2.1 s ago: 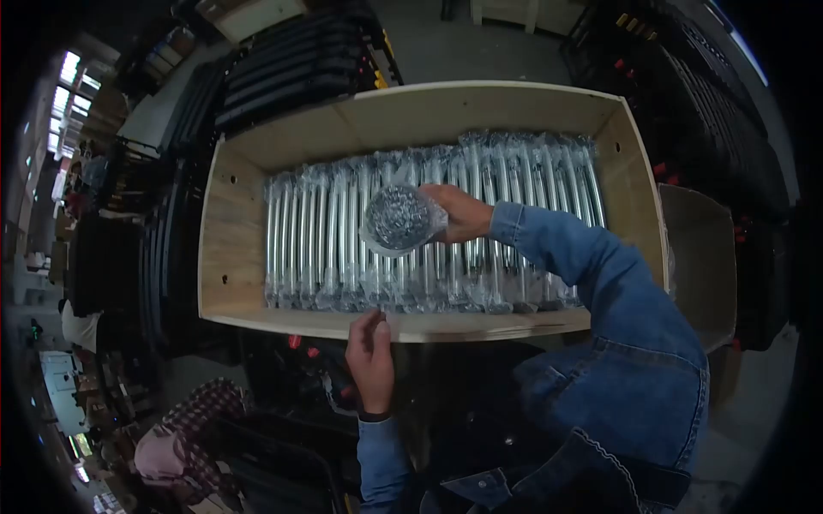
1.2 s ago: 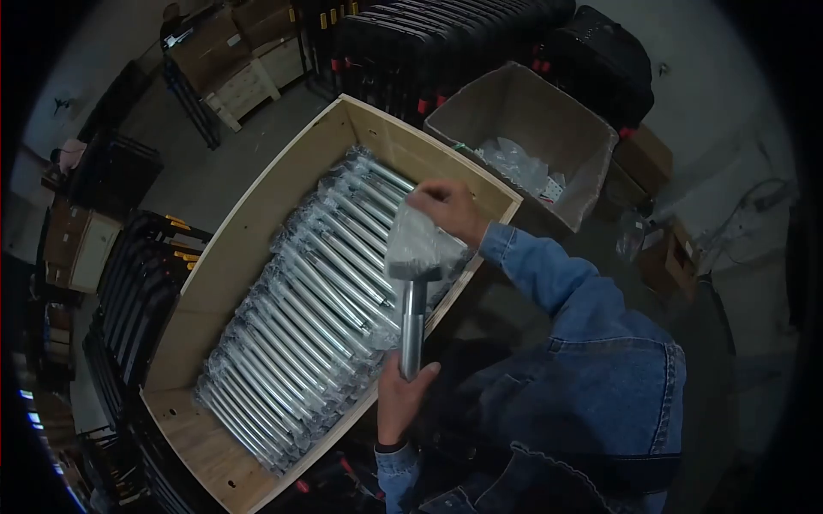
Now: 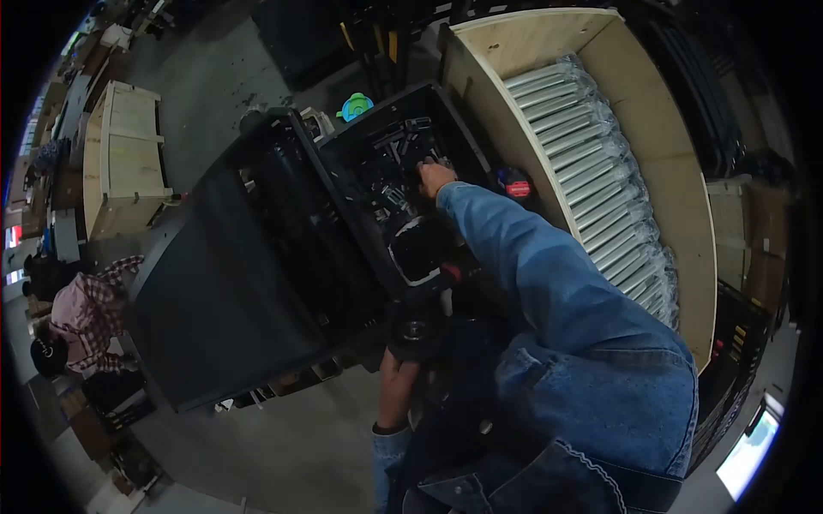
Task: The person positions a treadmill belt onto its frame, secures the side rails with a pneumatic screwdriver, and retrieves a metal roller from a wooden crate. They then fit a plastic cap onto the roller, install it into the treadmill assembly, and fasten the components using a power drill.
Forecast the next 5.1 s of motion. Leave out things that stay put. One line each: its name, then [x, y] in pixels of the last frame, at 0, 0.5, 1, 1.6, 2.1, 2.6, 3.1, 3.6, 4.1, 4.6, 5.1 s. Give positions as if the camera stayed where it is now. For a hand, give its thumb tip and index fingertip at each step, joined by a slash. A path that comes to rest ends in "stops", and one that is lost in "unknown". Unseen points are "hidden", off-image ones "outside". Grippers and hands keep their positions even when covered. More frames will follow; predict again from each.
metal roller with black pulley: [411, 342] [398, 335] [411, 340] [391, 384] [277, 365] [191, 159] [179, 198] [234, 280] [254, 246] [273, 242] [295, 255]
black rubber drive belt loop: hidden [415, 162] [411, 250] [379, 381] [285, 290] hidden hidden hidden hidden hidden hidden
left hand: [416, 352]/[419, 333] [399, 336]/[403, 317] [412, 346]/[408, 318] [392, 380]/[363, 345] [303, 304]/[283, 266] [199, 201]/[193, 197] [176, 266]/[161, 263] [314, 372]/[313, 367] [325, 363]/[326, 363] [340, 345]/[333, 347] [340, 337]/[335, 343]
right hand: [419, 185]/[417, 169] [423, 158]/[417, 148] [406, 255]/[412, 260] [392, 403]/[395, 393] [314, 324]/[265, 268] [219, 89]/[247, 94] [157, 189]/[196, 177] [158, 194]/[188, 179] [209, 150]/[235, 140] [226, 138]/[246, 141] [292, 132]/[293, 133]

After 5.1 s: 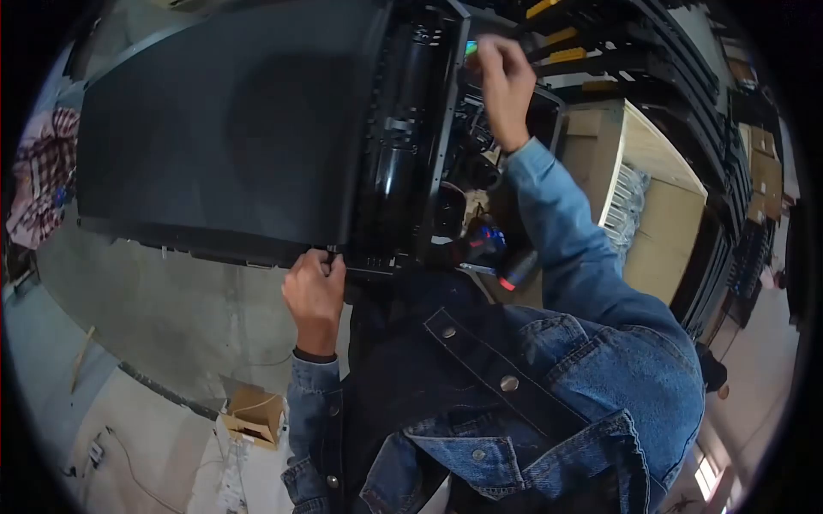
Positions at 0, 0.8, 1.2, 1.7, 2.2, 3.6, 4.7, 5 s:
blue and red cordless drill with long bit: [518, 269] [518, 269] [518, 269] [518, 269] [518, 269] [518, 269] [518, 269] [544, 232]
metal bolt: hidden hidden hidden hidden [281, 290] [346, 282] [402, 276] hidden
left hand: [339, 258]/[327, 260] [295, 275]/[292, 271] [308, 250]/[309, 247] [299, 251]/[298, 253] [277, 283]/[288, 277] [343, 290]/[352, 266] [327, 257]/[351, 258] [325, 259]/[347, 257]
right hand: [485, 46]/[478, 45] [425, 193]/[421, 192] [459, 226]/[451, 220] [446, 305]/[444, 292] [297, 309]/[298, 300] [356, 292]/[352, 289] [419, 291]/[427, 278] [525, 235]/[531, 238]

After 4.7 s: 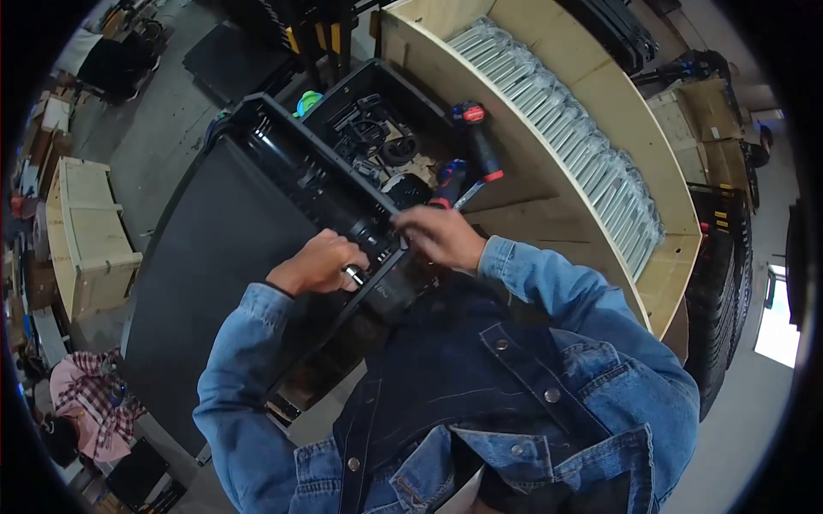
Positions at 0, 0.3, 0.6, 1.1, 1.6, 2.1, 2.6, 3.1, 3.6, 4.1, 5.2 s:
blue and red cordless drill with long bit: [477, 135] [469, 124] [500, 137] [491, 225] [491, 215] [482, 212] [476, 199] [465, 189] [460, 181] [503, 131] [467, 132]
left hand: [350, 285]/[363, 270] [349, 288]/[360, 272] [348, 288]/[357, 274] [351, 288]/[360, 272] [351, 287]/[360, 273] [352, 290]/[368, 272] [348, 286]/[366, 268] [349, 286]/[362, 271] [346, 277]/[359, 262] [347, 279]/[367, 259] [388, 383]/[378, 382]
right hand: [416, 233]/[405, 218] [461, 140]/[470, 138] [490, 162]/[496, 148] [493, 253]/[477, 239] [495, 244]/[479, 235] [491, 236]/[480, 233] [486, 227]/[476, 224] [478, 218]/[469, 215] [475, 208]/[461, 206] [490, 143]/[490, 131] [401, 178]/[413, 169]

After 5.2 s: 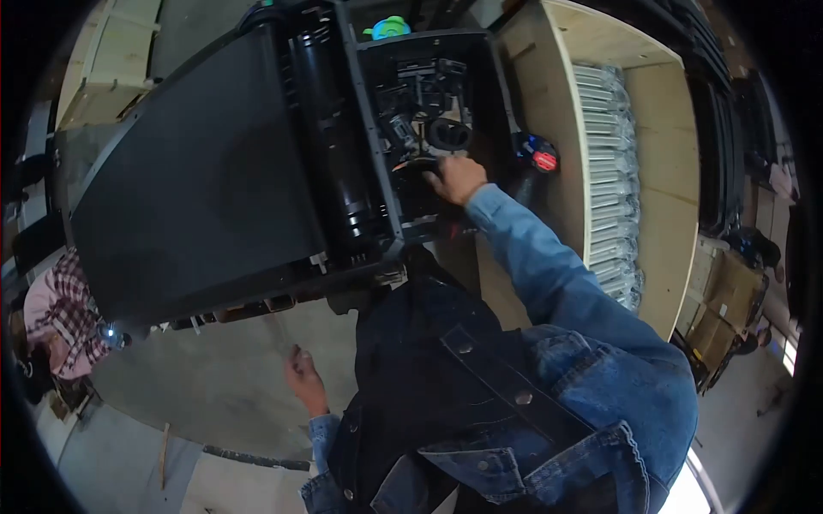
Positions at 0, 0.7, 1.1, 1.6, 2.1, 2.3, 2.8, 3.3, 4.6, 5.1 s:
blue and red cordless drill with short bit: [460, 227] [457, 197] [513, 267] [473, 370] [521, 326] [561, 262] [576, 185] [573, 161] [573, 169] [445, 59]
small screw: hidden hidden hidden hidden [400, 241] [445, 197] [499, 121] [505, 97] [479, 102] hidden
black plastic bracket: hidden hidden hidden hidden hidden hidden hidden [462, 80] [336, 65] [332, 75]
left hand: [306, 355]/[298, 347] [285, 294]/[281, 290] [288, 288]/[282, 283] [288, 340]/[299, 331] [372, 238]/[393, 228] [420, 187]/[438, 187] [493, 107]/[498, 114] [477, 96]/[470, 85] [355, 64]/[327, 51] [350, 79]/[325, 65]
right hand: [428, 178]/[447, 173] [462, 200]/[468, 177] [545, 348]/[530, 275] [458, 348]/[469, 304] [479, 322]/[487, 268] [511, 281]/[513, 236] [536, 211]/[540, 182] [543, 180]/[547, 162] [524, 194]/[528, 154] [443, 112]/[438, 92]

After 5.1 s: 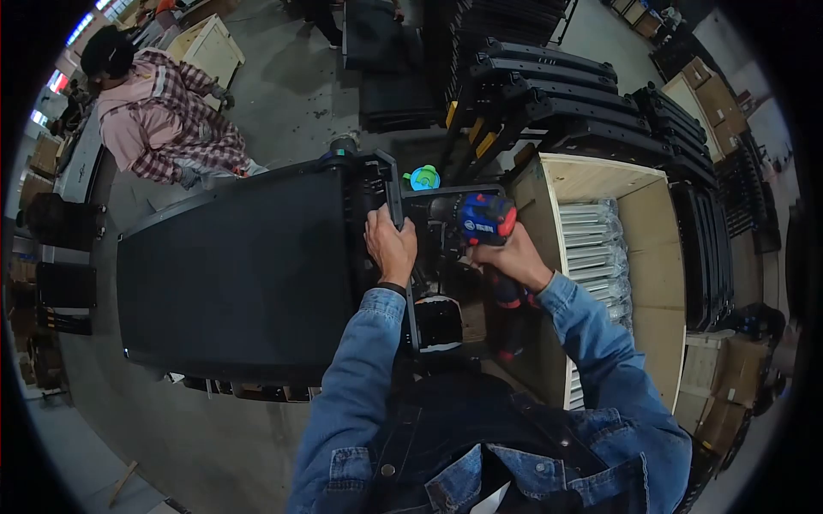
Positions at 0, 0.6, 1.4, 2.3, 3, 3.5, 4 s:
blue and red cordless drill with short bit: [481, 224] [426, 186] [375, 174] [409, 176] [490, 315] [517, 310] [529, 293]
left hand: [406, 221]/[390, 205] [391, 225]/[375, 210] [393, 226]/[375, 211] [400, 233]/[381, 217] [424, 211]/[405, 191] [420, 255]/[417, 256] [444, 238]/[440, 232]
right hand: [473, 255]/[470, 241] [437, 218]/[434, 205] [420, 197]/[414, 188] [442, 206]/[438, 195] [474, 327]/[475, 324] [508, 324]/[509, 307] [522, 307]/[519, 288]

